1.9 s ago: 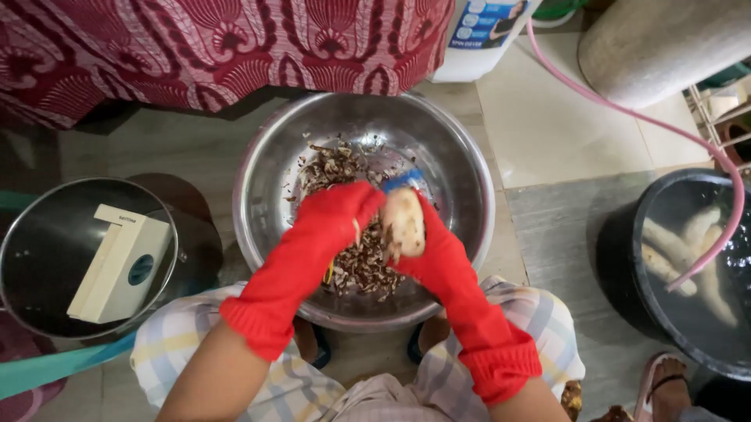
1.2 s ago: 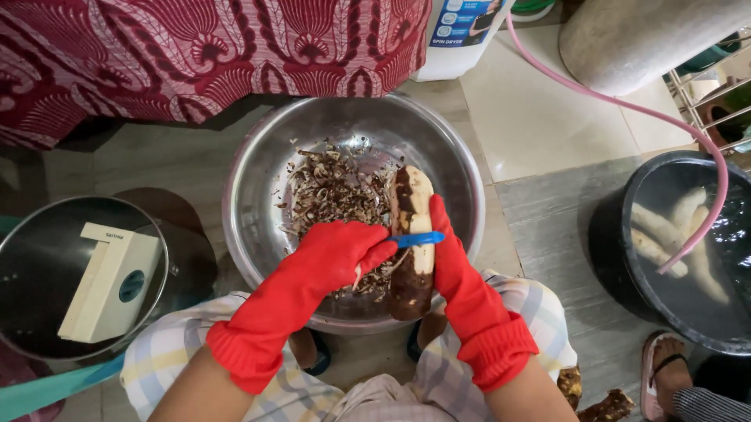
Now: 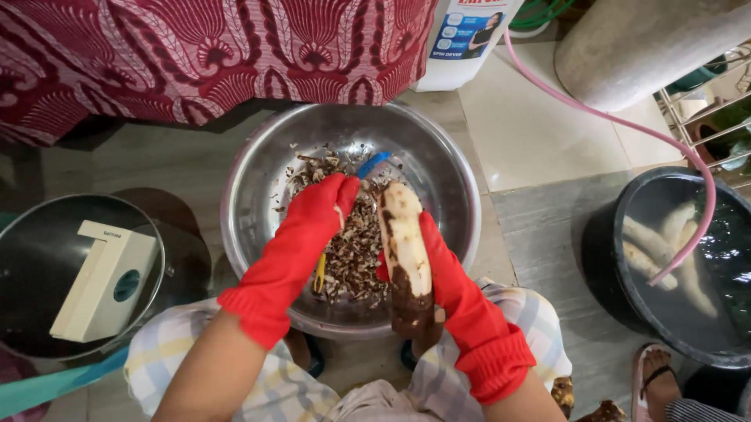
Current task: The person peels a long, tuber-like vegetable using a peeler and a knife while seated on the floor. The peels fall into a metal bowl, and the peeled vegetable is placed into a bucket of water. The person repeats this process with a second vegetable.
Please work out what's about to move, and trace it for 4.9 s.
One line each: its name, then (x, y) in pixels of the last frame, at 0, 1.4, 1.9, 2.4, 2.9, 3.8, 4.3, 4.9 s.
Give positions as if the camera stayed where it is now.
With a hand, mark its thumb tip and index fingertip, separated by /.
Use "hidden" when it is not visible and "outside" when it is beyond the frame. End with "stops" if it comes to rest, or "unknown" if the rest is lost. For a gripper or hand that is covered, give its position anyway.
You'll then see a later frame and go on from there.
long partly peeled tuber: (407, 258) (410, 265) (403, 262) (400, 258) (415, 248) (412, 216) (377, 218) (387, 249)
blue vegetable peeler: (365, 170) (371, 174) (369, 174) (361, 171) (403, 215) (362, 246) (296, 188) (369, 142)
left hand: (361, 186)/(351, 190) (364, 197)/(354, 203) (360, 192)/(348, 200) (356, 191)/(340, 209) (392, 226)/(376, 232) (358, 223)/(382, 250) (322, 174)/(316, 179) (403, 181)/(380, 167)
right hand: (397, 233)/(399, 205) (399, 228)/(394, 206) (400, 232)/(392, 211) (398, 225)/(389, 208) (410, 216)/(399, 202) (396, 234)/(413, 183) (448, 215)/(429, 203) (366, 290)/(370, 237)

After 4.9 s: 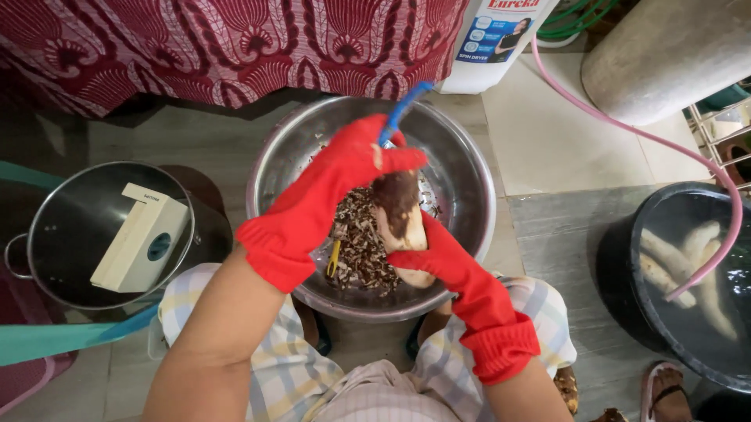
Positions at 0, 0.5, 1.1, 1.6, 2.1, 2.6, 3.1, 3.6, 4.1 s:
long partly peeled tuber: (402, 225) (431, 213) (426, 219) (415, 219) (417, 224) (423, 226) (412, 234) (425, 223) (420, 230)
blue vegetable peeler: (393, 122) (409, 214) (399, 214) (389, 170) (392, 187) (388, 176) (366, 157) (400, 223) (386, 157)
left hand: (422, 159)/(402, 147) (391, 223)/(389, 221) (379, 216)/(385, 209) (383, 194)/(384, 185) (379, 190)/(376, 189) (374, 194)/(380, 178) (359, 177)/(359, 164) (373, 228)/(381, 226) (382, 178)/(379, 172)
right hand: (379, 262)/(386, 215) (401, 232)/(410, 208) (395, 241)/(408, 210) (387, 239)/(398, 210) (386, 247)/(398, 213) (399, 238)/(405, 210) (394, 255)/(395, 209) (408, 239)/(411, 204) (401, 255)/(403, 209)

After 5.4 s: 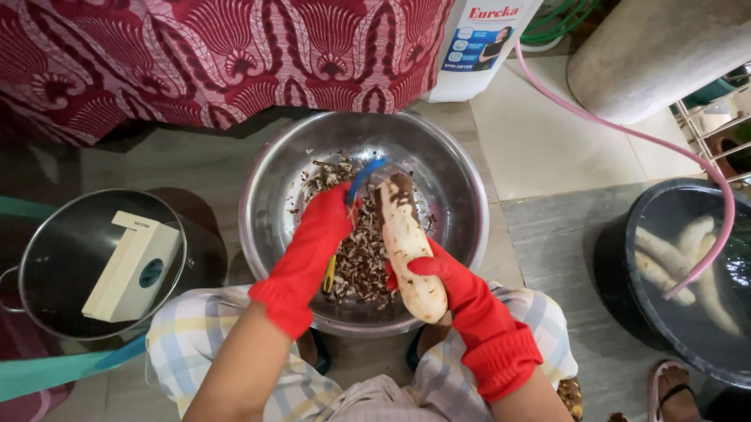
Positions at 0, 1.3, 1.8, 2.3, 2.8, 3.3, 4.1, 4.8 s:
blue vegetable peeler: (360, 178) (358, 161) (378, 195) (397, 226) (386, 212) (381, 203) (378, 204) (385, 206)
left hand: (348, 190)/(360, 207) (350, 165)/(351, 169) (365, 229)/(366, 215) (378, 241)/(379, 237) (375, 239)/(373, 231) (362, 228)/(368, 215) (365, 231)/(366, 211) (371, 228)/(370, 218)
right hand: (408, 267)/(394, 235) (386, 260)/(397, 215) (398, 252)/(409, 212) (391, 244)/(415, 198) (383, 245)/(415, 203) (381, 260)/(412, 206) (381, 263)/(412, 206) (396, 249)/(409, 207)

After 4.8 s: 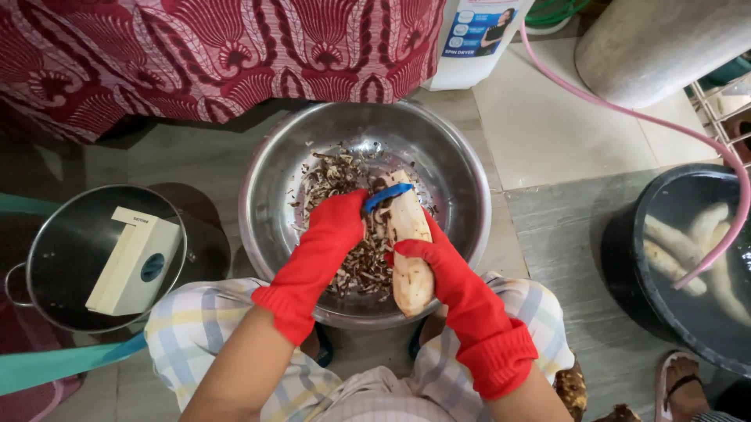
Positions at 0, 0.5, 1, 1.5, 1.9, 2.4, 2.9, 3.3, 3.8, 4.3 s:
blue vegetable peeler: (379, 197) (389, 221) (352, 163) (385, 210) (371, 181) (367, 175) (394, 215) (359, 165) (364, 173) (358, 165)
left hand: (365, 219)/(364, 209) (365, 244)/(376, 225) (346, 188)/(346, 176) (371, 232)/(376, 222) (367, 208)/(371, 198) (358, 199)/(358, 184) (377, 247)/(383, 230) (358, 193)/(367, 186) (362, 204)/(364, 195) (389, 170)/(385, 177)
right hand: (388, 241)/(403, 198) (404, 229)/(406, 202) (408, 245)/(399, 215) (430, 209)/(394, 231) (430, 205)/(394, 228) (423, 207)/(390, 234) (443, 190)/(394, 218) (442, 206)/(399, 231) (437, 212)/(394, 239) (406, 229)/(394, 216)

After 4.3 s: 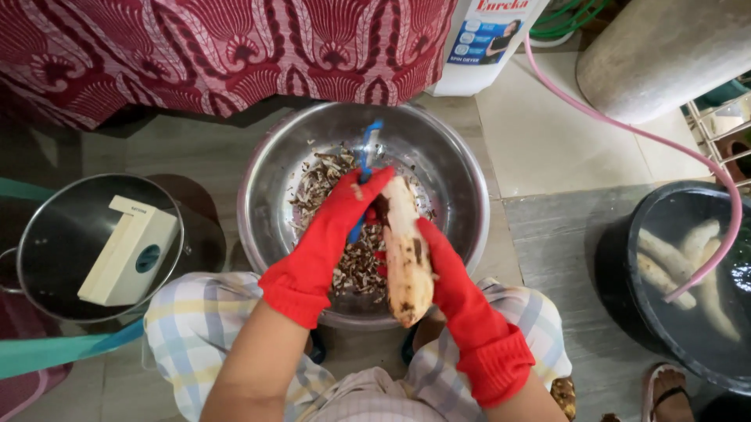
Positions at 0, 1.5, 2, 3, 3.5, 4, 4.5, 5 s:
long partly peeled tuber: (406, 250) (417, 251) (416, 258) (421, 243) (417, 254) (422, 247) (420, 248) (410, 260)
blue vegetable peeler: (365, 165) (375, 173) (378, 179) (373, 189) (372, 176) (393, 228) (345, 176) (386, 176)
left hand: (396, 172)/(390, 179) (366, 202)/(367, 178) (376, 189)/(368, 203) (364, 222)/(369, 212) (359, 198)/(364, 188) (372, 246)/(380, 237) (370, 179)/(367, 179) (402, 214)/(390, 204)
right hand: (409, 231)/(396, 218) (401, 243)/(412, 212) (392, 247)/(407, 210) (434, 211)/(397, 226) (428, 217)/(394, 232) (424, 214)/(391, 236) (438, 218)/(396, 242) (403, 236)/(391, 226)

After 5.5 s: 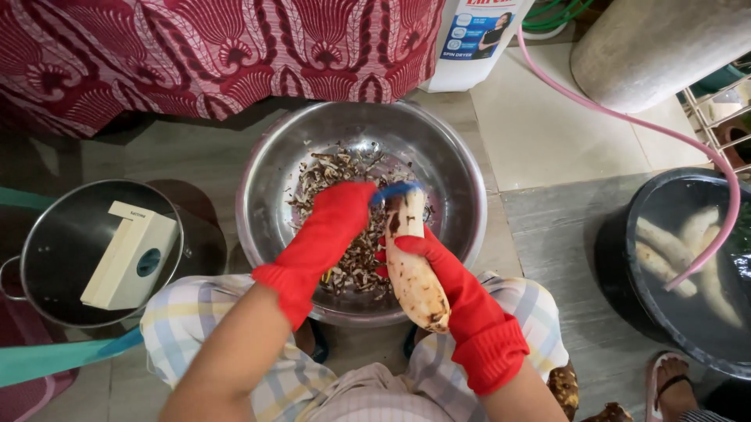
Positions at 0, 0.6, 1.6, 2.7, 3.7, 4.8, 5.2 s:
blue vegetable peeler: (387, 191) (387, 220) (383, 215) (386, 226) (383, 227) (373, 187) (376, 217)
left hand: (367, 208)/(369, 202) (366, 229)/(373, 224) (357, 239)/(362, 232) (359, 240)/(359, 242) (355, 238)/(357, 226) (359, 229)/(356, 207) (352, 226)/(359, 218)
right hand: (399, 241)/(396, 219) (388, 244)/(390, 216) (395, 240)/(391, 224) (384, 254)/(383, 226) (387, 244)/(386, 223) (375, 240)/(376, 222) (367, 235)/(373, 215)

